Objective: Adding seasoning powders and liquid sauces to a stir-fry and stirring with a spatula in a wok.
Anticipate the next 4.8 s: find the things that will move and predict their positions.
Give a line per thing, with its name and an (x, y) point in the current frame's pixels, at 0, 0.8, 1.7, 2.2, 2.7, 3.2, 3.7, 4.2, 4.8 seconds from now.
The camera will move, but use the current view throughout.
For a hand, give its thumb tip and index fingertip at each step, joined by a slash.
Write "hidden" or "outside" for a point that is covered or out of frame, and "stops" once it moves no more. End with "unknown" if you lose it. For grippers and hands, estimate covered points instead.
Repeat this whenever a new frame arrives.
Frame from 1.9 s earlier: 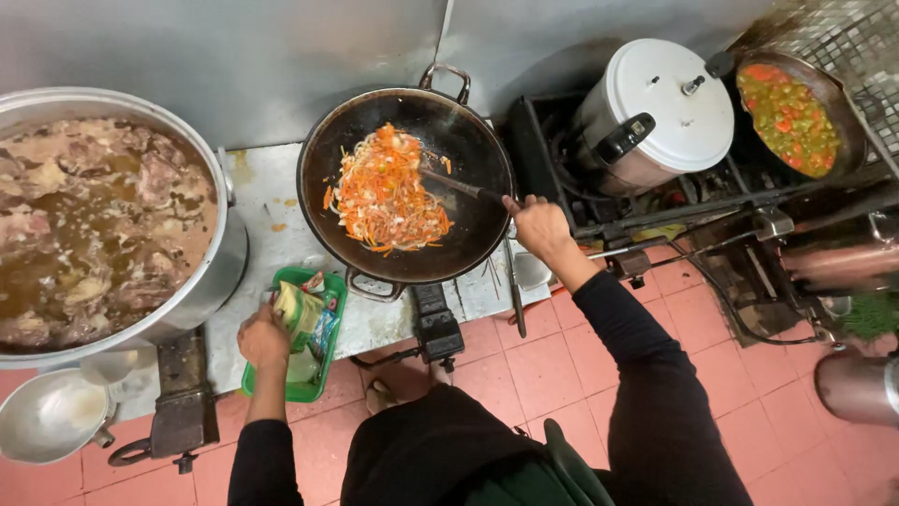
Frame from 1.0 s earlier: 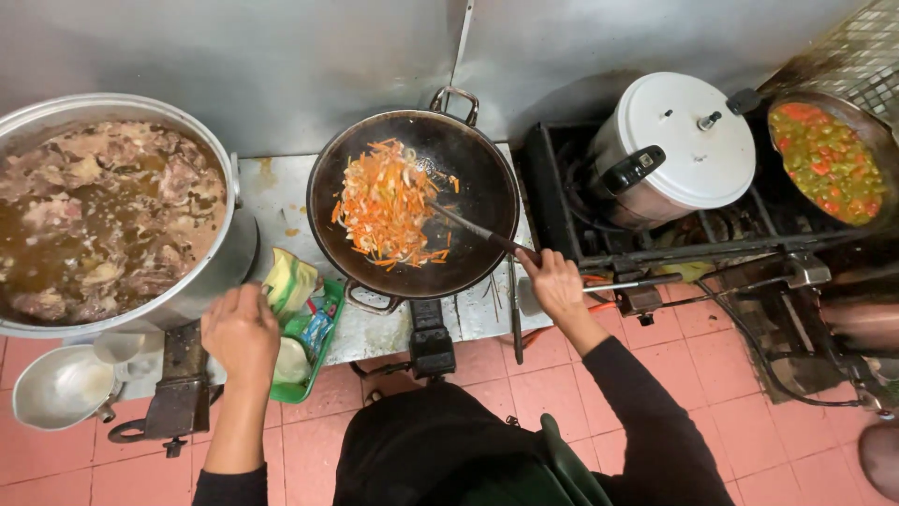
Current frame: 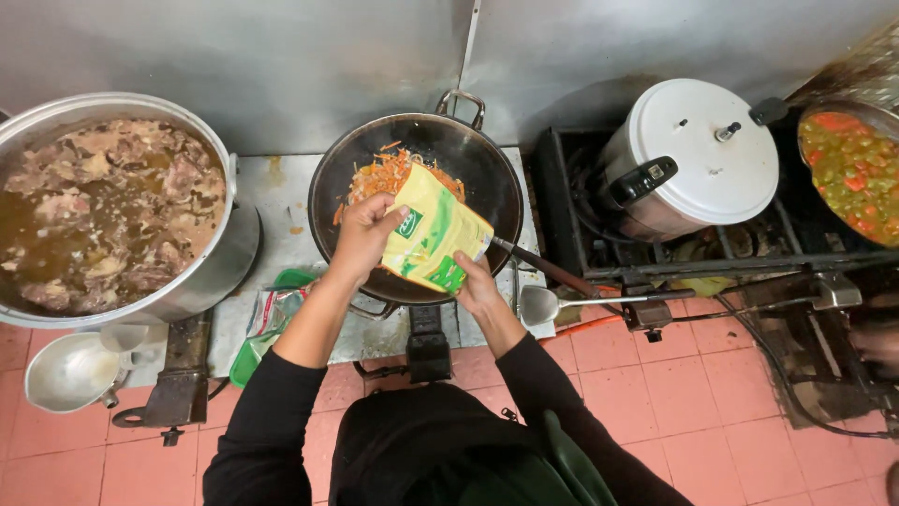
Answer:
yellow and green seasoning pouch: (435, 232) (431, 151) (473, 173) (418, 171) (401, 232) (254, 328) (280, 338) (260, 308) (260, 308)
red and silver seasoning sachet: (281, 306) (281, 306) (281, 306) (281, 306) (281, 306) (281, 306) (290, 291) (271, 285) (459, 183)
left hand: (401, 211)/(402, 212) (432, 359)/(434, 347) (452, 364)/(457, 352) (408, 386)/(412, 374) (247, 346)/(253, 324) (267, 337)/(273, 326) (292, 307)/(292, 288) (273, 292)/(277, 290) (332, 310)/(334, 300)
right hand: (455, 253)/(452, 239) (439, 165)/(458, 160) (484, 179)/(500, 174) (434, 178)/(454, 174) (444, 240)/(438, 243) (285, 340)/(312, 334) (316, 374)/(328, 352) (324, 354)/(331, 330) (471, 197)/(486, 194)

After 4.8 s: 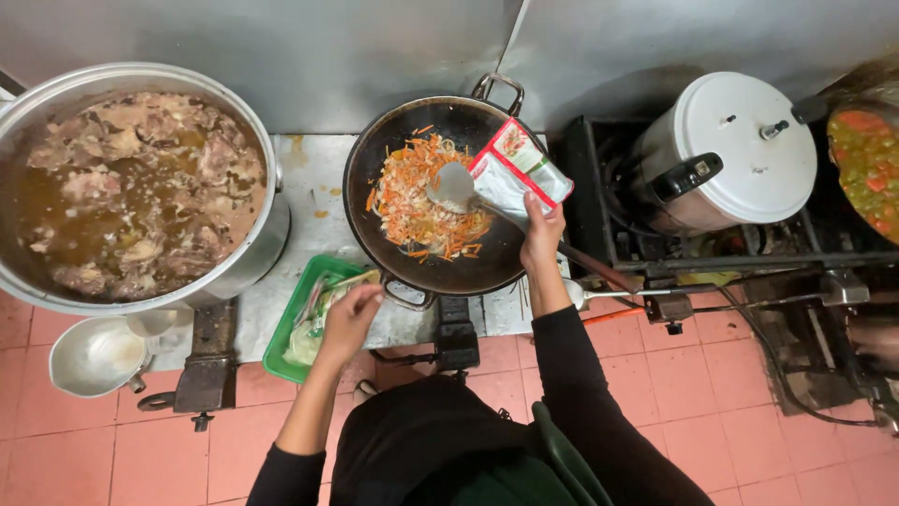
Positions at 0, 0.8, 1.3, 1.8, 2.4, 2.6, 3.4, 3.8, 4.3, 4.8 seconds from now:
red and silver seasoning sachet: (518, 174) (457, 164) (454, 180) (468, 188) (467, 183) (467, 187) (496, 217) (425, 236) (314, 294) hidden
white Sasa packet with red logo: (312, 299) (312, 299) (312, 299) (312, 299) (312, 299) (312, 299) (312, 299) (302, 299) (290, 298) (317, 267)
left hand: (383, 301)/(384, 290) (359, 350)/(361, 341) (392, 225)/(392, 214) (444, 186)/(443, 166) (432, 184)/(435, 169) (435, 186)/(439, 175) (490, 199)/(487, 200) (380, 233)/(372, 214) (279, 312)/(273, 315) (272, 292)/(272, 298)
right hand: (527, 190)/(541, 187) (460, 176)/(478, 172) (459, 197)/(471, 185) (474, 206)/(485, 199) (467, 203)/(479, 196) (468, 204)/(479, 201) (498, 239)/(540, 205) (435, 224)/(430, 222) (320, 281)/(317, 285) (370, 280)/(350, 251)

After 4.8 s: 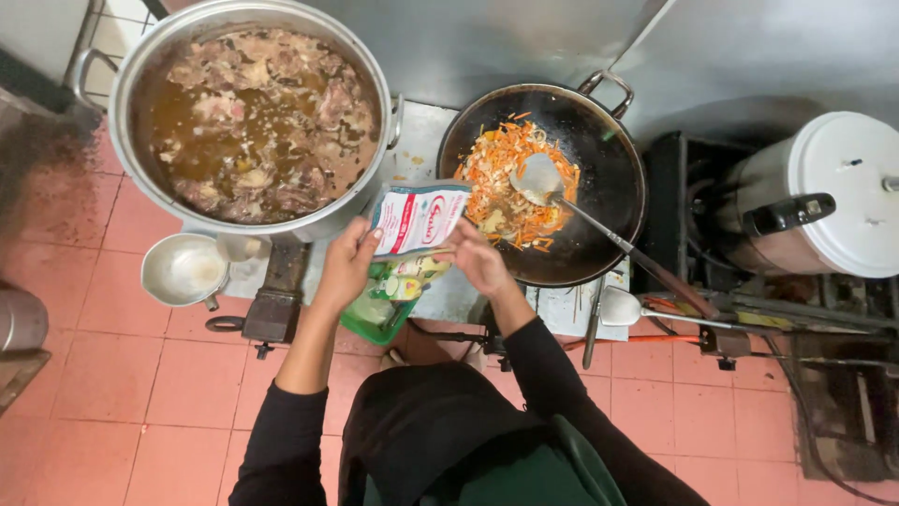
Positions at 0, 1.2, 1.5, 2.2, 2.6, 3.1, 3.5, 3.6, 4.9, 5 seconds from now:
white Sasa packet with red logo: (419, 219) (558, 184) (554, 195) (544, 192) (550, 188) (550, 175) (580, 179) (592, 168) (584, 313) (570, 298)
left hand: (378, 234)/(375, 240) (540, 176)/(555, 153) (539, 179)/(545, 174) (513, 172)/(517, 165) (519, 158)/(526, 160) (501, 156)/(497, 146) (429, 205)/(434, 199) (401, 223)/(405, 217) (403, 282)/(402, 285) (405, 279)/(406, 279)
right hand: (462, 243)/(443, 211) (579, 187)/(580, 184) (572, 201)/(576, 196) (585, 195)/(586, 194) (591, 212)/(595, 215) (572, 200)/(576, 202) (596, 201)/(599, 209) (609, 195)/(608, 208) (603, 323)/(582, 332) (585, 322)/(582, 336)

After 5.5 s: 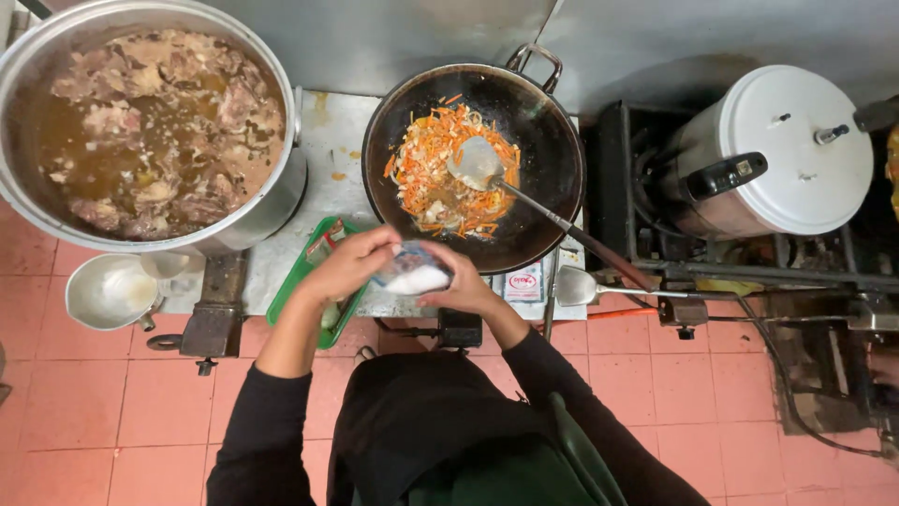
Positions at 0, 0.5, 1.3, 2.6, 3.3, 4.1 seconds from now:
blue and white salt packet: (412, 270) (471, 170) (476, 174) (317, 274) hidden hidden
clear plastic bag of sugar: (305, 300) (305, 300) hidden (310, 314) (289, 316) (383, 236)
left hand: (394, 253)/(401, 252) (366, 258)/(369, 246) (325, 279)/(326, 269) (311, 267)/(311, 272) (295, 275)/(300, 277) (384, 234)/(388, 208)
right hand: (411, 309)/(415, 244) (471, 187)/(492, 180) (480, 186)/(494, 189) (314, 333)/(316, 309) (306, 310)/(302, 312) (413, 214)/(408, 214)

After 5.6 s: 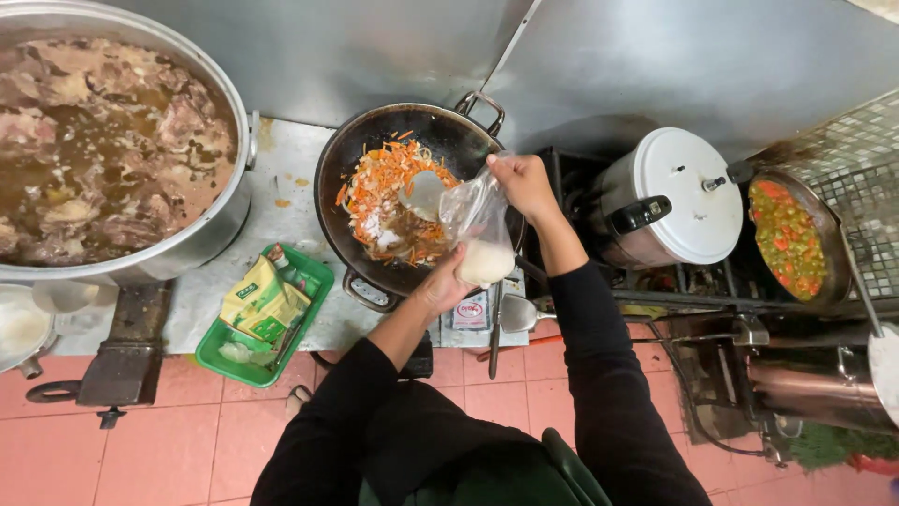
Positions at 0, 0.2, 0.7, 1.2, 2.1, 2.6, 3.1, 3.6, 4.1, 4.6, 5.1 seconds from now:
clear plastic bag of sugar: (480, 236) (476, 231) (460, 216) (460, 194) (460, 191) (469, 212) (467, 229) (463, 240) (452, 239) (304, 277) (257, 355)
left hand: (461, 234)/(482, 233) (467, 234)/(484, 237) (467, 213)/(482, 214) (475, 203)/(490, 203) (475, 201)/(486, 204) (479, 216)/(490, 220) (469, 236)/(481, 240) (463, 248)/(475, 255) (460, 273)/(447, 241) (313, 327)/(285, 275) (255, 377)/(249, 370)
right hand: (491, 160)/(498, 185) (480, 165)/(480, 184) (454, 161)/(461, 171) (459, 140)/(463, 150) (458, 137)/(465, 145) (466, 164)/(473, 171) (478, 177)/(483, 185) (483, 187)/(486, 197) (483, 196)/(482, 204) (330, 251)/(331, 230) (444, 366)/(438, 366)

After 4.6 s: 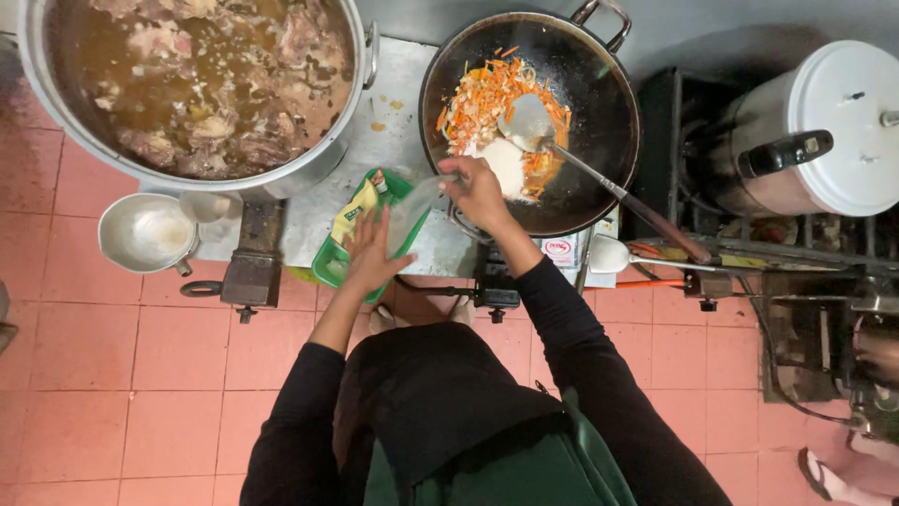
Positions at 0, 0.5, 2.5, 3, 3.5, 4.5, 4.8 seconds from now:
yellow and green seasoning pouch: (354, 216) (355, 235) hidden hidden hidden outside outside
red and silver seasoning sachet: (378, 181) (370, 196) hidden hidden hidden outside outside
white Sasa packet with red logo: (559, 250) (559, 250) (708, 411) outside outside outside outside
clear plastic bag of sugar: (412, 211) (355, 279) hidden hidden hidden outside outside
green rectangular plastic basket: (365, 233) (360, 245) hidden hidden hidden outside outside
left hand: (414, 259)/(388, 207) (354, 299)/(348, 292) unknown
right hand: (437, 186)/(439, 164) (530, 306)/(524, 305) (703, 428)/(703, 427) outside outside outside outside

